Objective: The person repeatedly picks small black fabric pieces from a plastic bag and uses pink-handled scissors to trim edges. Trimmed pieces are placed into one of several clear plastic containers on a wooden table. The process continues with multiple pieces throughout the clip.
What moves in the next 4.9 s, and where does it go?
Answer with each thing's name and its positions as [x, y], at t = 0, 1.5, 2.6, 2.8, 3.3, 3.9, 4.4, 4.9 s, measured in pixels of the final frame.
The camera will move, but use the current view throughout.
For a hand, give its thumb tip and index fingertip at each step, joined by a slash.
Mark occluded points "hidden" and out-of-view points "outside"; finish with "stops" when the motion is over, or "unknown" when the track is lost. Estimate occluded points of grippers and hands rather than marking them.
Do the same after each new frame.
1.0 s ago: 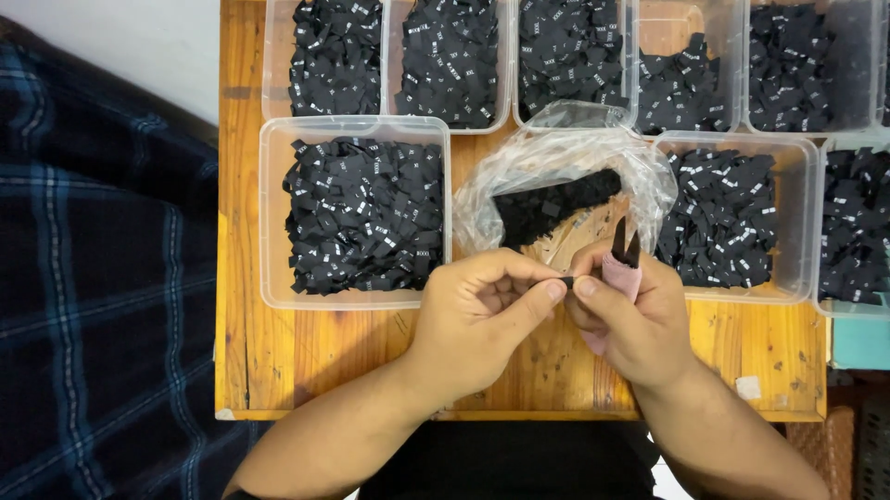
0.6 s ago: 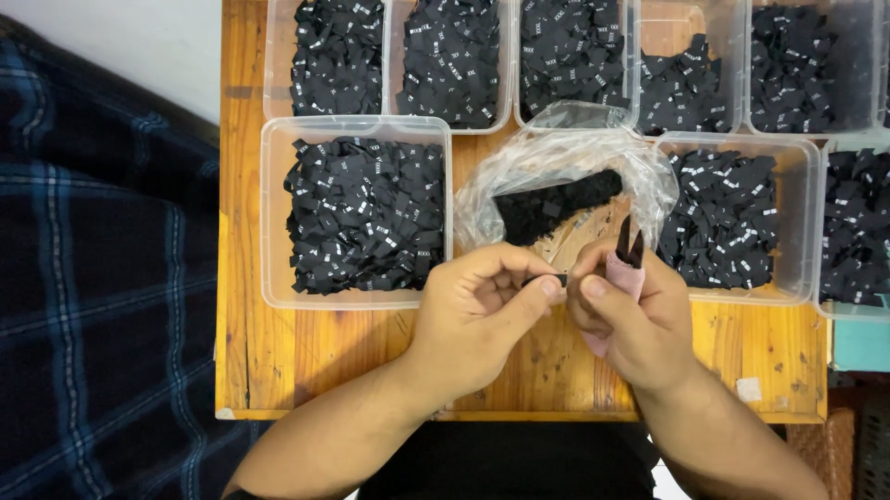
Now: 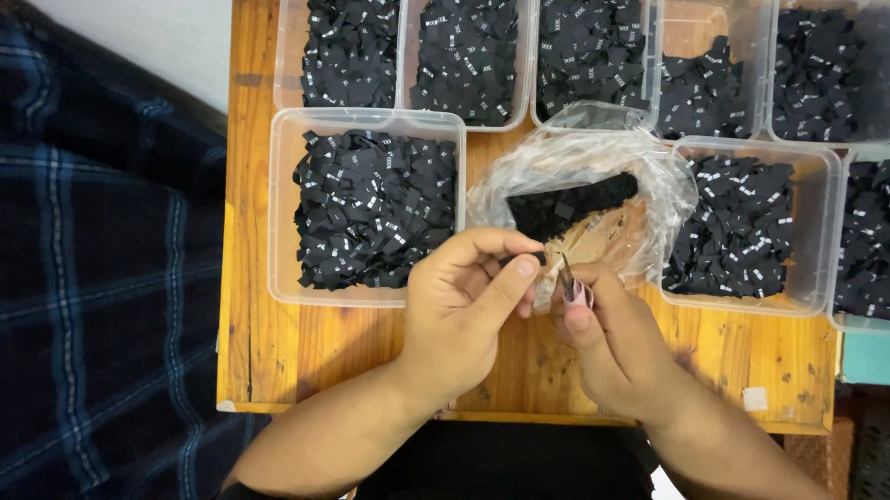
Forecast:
pink-handled thread snips: [573, 289] [562, 294] [565, 293] [566, 294] [578, 288] [638, 290] [652, 278] [637, 286]
small black fabric label: [538, 258] [538, 269] [542, 269] [541, 269] [544, 268] [577, 291] stops
left hand: [530, 262]/[539, 253] [536, 274]/[549, 281] [539, 274]/[545, 277] [536, 272]/[542, 279] [537, 275]/[539, 275] [571, 296]/[575, 293] [574, 296]/[574, 293] [579, 296]/[579, 284]
right hand: [575, 312]/[554, 303] [562, 314]/[559, 294] [564, 313]/[559, 302] [564, 313]/[559, 300] [578, 305]/[562, 287] [586, 298]/[580, 294] [604, 287]/[598, 286] [589, 291]/[582, 295]

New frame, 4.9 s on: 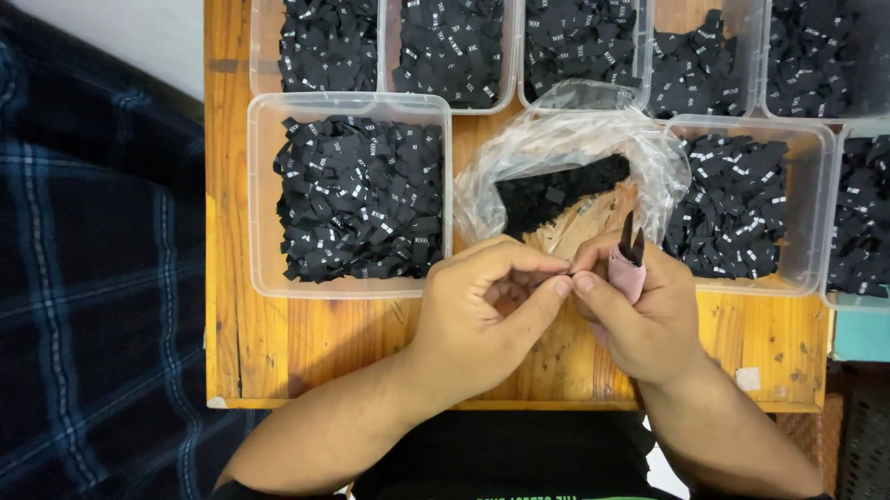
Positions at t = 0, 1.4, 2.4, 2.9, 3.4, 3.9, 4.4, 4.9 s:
pink-handled thread snips: [627, 269] [559, 282] [562, 283] [558, 281] [556, 277] [553, 276] [582, 269] [614, 268]
small black fabric label: [569, 274] [537, 261] [543, 263] [541, 262] [538, 257] [537, 256] [540, 254] [527, 243]
left hand: [568, 281]/[568, 269] [533, 262]/[540, 262] [542, 269]/[547, 266] [539, 267]/[544, 267] [535, 260]/[542, 264] [537, 259]/[540, 264] [533, 256]/[542, 250] [499, 253]/[536, 223]
right hand: [579, 276]/[572, 280] [552, 304]/[552, 296] [556, 301]/[554, 300] [550, 297]/[552, 303] [552, 292]/[551, 305] [550, 291]/[549, 314] [588, 281]/[565, 316] [590, 280]/[573, 271]

